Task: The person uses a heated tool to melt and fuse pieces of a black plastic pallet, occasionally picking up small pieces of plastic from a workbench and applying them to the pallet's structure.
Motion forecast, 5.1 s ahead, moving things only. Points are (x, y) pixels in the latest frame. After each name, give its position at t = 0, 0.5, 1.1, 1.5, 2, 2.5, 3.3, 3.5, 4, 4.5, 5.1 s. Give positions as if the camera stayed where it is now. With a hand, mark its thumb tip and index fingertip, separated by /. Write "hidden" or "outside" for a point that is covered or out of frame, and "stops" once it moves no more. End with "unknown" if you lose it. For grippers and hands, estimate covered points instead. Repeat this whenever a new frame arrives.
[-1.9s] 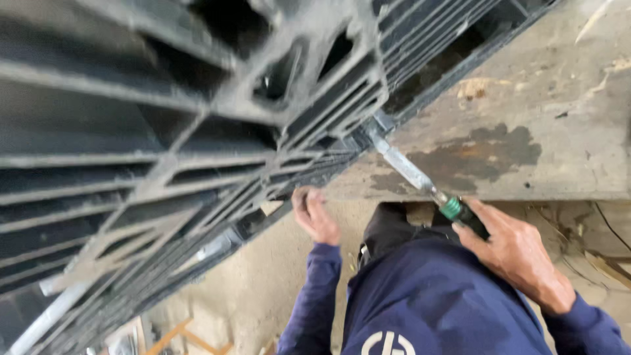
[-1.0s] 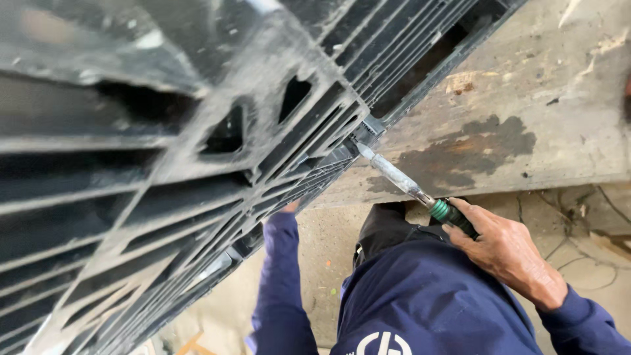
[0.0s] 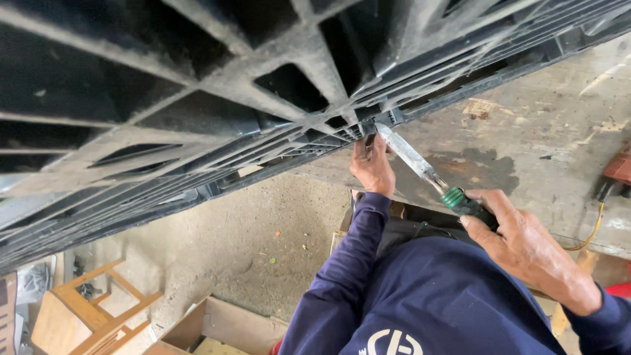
green-handled soldering iron: (443, 189) (439, 192) (438, 194) (439, 195) (437, 194) (438, 194) (438, 202) (436, 202) (438, 203) (448, 192) (462, 186)
left hand: (379, 137)/(379, 135) (390, 140)/(387, 135) (386, 135)/(389, 134) (382, 138)/(378, 137) (388, 138)/(385, 137) (387, 137)/(384, 138) (386, 132)/(389, 130) (390, 133)/(390, 132) (391, 134)/(391, 133) (387, 133)/(392, 132) (398, 136)/(396, 135)
right hand: (462, 225)/(471, 195) (456, 228)/(465, 200) (449, 232)/(459, 200) (460, 232)/(465, 202) (452, 232)/(461, 203) (451, 231)/(462, 202) (452, 239)/(461, 211) (450, 240)/(459, 212) (452, 241)/(459, 212) (466, 229)/(472, 199) (483, 221)/(486, 191)

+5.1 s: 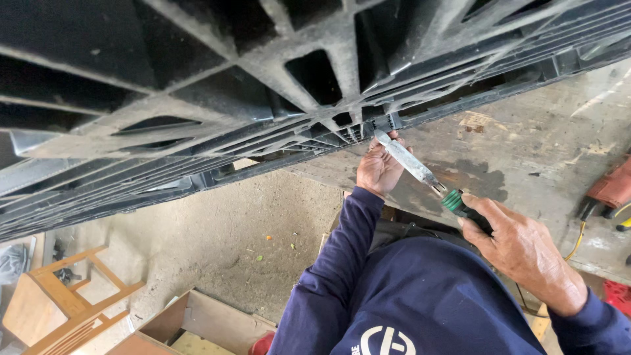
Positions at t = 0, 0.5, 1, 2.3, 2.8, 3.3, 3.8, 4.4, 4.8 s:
green-handled soldering iron: (443, 191) (444, 198) (434, 205) (434, 205) (446, 207) (448, 207) (453, 206) (460, 197) (460, 186)
left hand: (387, 139)/(385, 138) (387, 140)/(380, 138) (385, 138)/(379, 139) (387, 141)/(383, 140) (384, 142)/(380, 138) (379, 138)/(375, 148) (381, 138)/(379, 146) (379, 137)/(380, 140) (383, 134)/(384, 137)
right hand: (460, 227)/(465, 198) (463, 233)/(469, 204) (447, 239)/(458, 213) (447, 240)/(457, 213) (456, 244)/(464, 223) (461, 244)/(468, 219) (458, 246)/(473, 214) (480, 227)/(468, 208) (481, 206)/(465, 198)

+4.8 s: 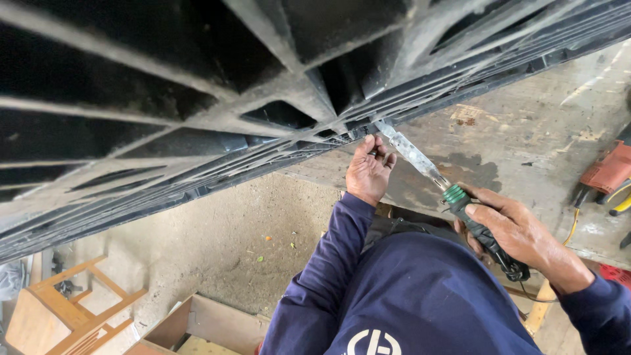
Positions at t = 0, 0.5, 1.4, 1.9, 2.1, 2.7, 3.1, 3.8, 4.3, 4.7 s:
green-handled soldering iron: (447, 187) (446, 178) (454, 145) (467, 136) (467, 134) (470, 132) (471, 135) (465, 120) (457, 105) (453, 106)
left hand: (368, 139)/(369, 142) (370, 140)/(370, 144) (366, 132)/(367, 137) (371, 129)/(370, 133) (372, 128)/(372, 131) (371, 128)/(372, 132) (372, 127)/(372, 131) (371, 125)/(372, 131) (369, 126)/(368, 135) (366, 127)/(365, 133)
right hand: (468, 207)/(453, 199) (470, 197)/(459, 176) (475, 161)/(468, 137) (491, 149)/(480, 130) (490, 148)/(475, 124) (495, 142)/(481, 123) (494, 147)/(481, 126) (488, 131)/(477, 108) (481, 112)/(470, 92) (474, 113)/(465, 97)

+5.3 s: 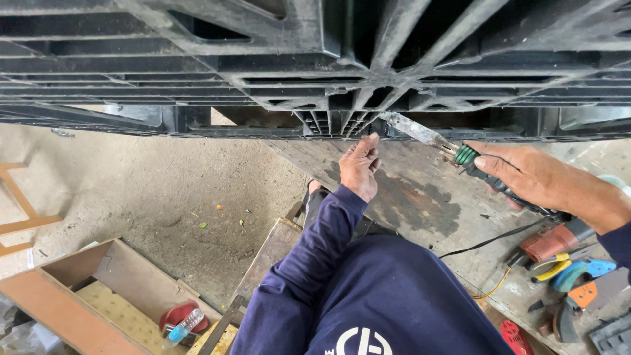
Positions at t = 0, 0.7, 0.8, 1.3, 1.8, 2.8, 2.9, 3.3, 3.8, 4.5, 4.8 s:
green-handled soldering iron: (456, 152) (453, 151) (454, 151) (455, 151) (456, 155) (457, 149) (458, 148) (458, 149) (460, 150) (460, 173) (464, 183)
right hand: (473, 162)/(464, 146) (471, 164)/(465, 144) (472, 164)/(467, 142) (471, 166)/(464, 142) (470, 170)/(463, 141) (473, 164)/(468, 140) (471, 163)/(468, 139) (480, 164)/(473, 142) (474, 165)/(471, 140) (476, 187)/(472, 168) (478, 205)/(474, 174)

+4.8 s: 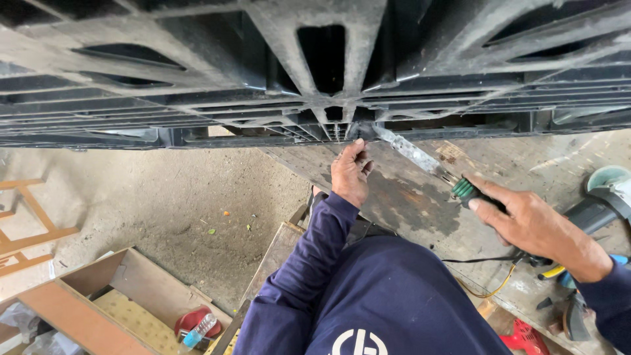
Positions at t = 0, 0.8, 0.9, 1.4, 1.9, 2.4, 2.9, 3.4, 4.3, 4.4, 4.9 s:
green-handled soldering iron: (455, 182) (446, 170) (444, 169) (437, 161) (419, 168) (404, 176) (402, 185) (411, 169) (436, 188) stops
left hand: (358, 144)/(359, 146) (357, 145)/(357, 149) (358, 146)/(358, 150) (356, 150)/(356, 148) (352, 156)/(351, 149) (351, 158)/(347, 152) (353, 158)/(350, 152) (351, 151)/(346, 147) (357, 144)/(354, 151) stops
right hand: (468, 205)/(465, 172) (459, 196)/(455, 154) (457, 191)/(454, 150) (449, 180)/(441, 149) (434, 190)/(432, 155) (411, 201)/(418, 165) (407, 206)/(415, 171) (418, 195)/(423, 158) (446, 209)/(447, 180) (447, 213)/(444, 184) (449, 214)/(451, 183)

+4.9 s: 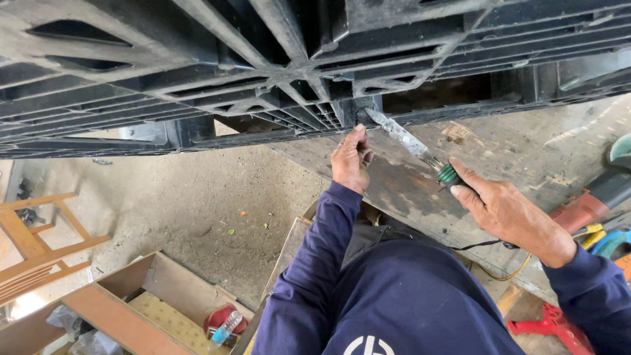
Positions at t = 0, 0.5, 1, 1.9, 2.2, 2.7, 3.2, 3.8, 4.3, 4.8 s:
green-handled soldering iron: (441, 169) (442, 158) (447, 164) (431, 140) (433, 136) (428, 135) (429, 134) (427, 139) (401, 166) (366, 187)
left hand: (358, 128)/(357, 135) (359, 130)/(357, 137) (354, 130)/(354, 135) (356, 126)/(353, 134) (355, 125)/(353, 133) (353, 125)/(354, 132) (351, 126)/(353, 131) (350, 131)/(353, 128) (339, 130)/(345, 131) (334, 129)/(347, 128)
right hand: (453, 192)/(455, 159) (453, 180)/(453, 148) (464, 187)/(459, 153) (443, 161)/(444, 124) (448, 156)/(447, 122) (443, 152)/(441, 120) (445, 154)/(442, 119) (444, 158)/(439, 124) (418, 200)/(418, 158) (367, 218)/(380, 175)

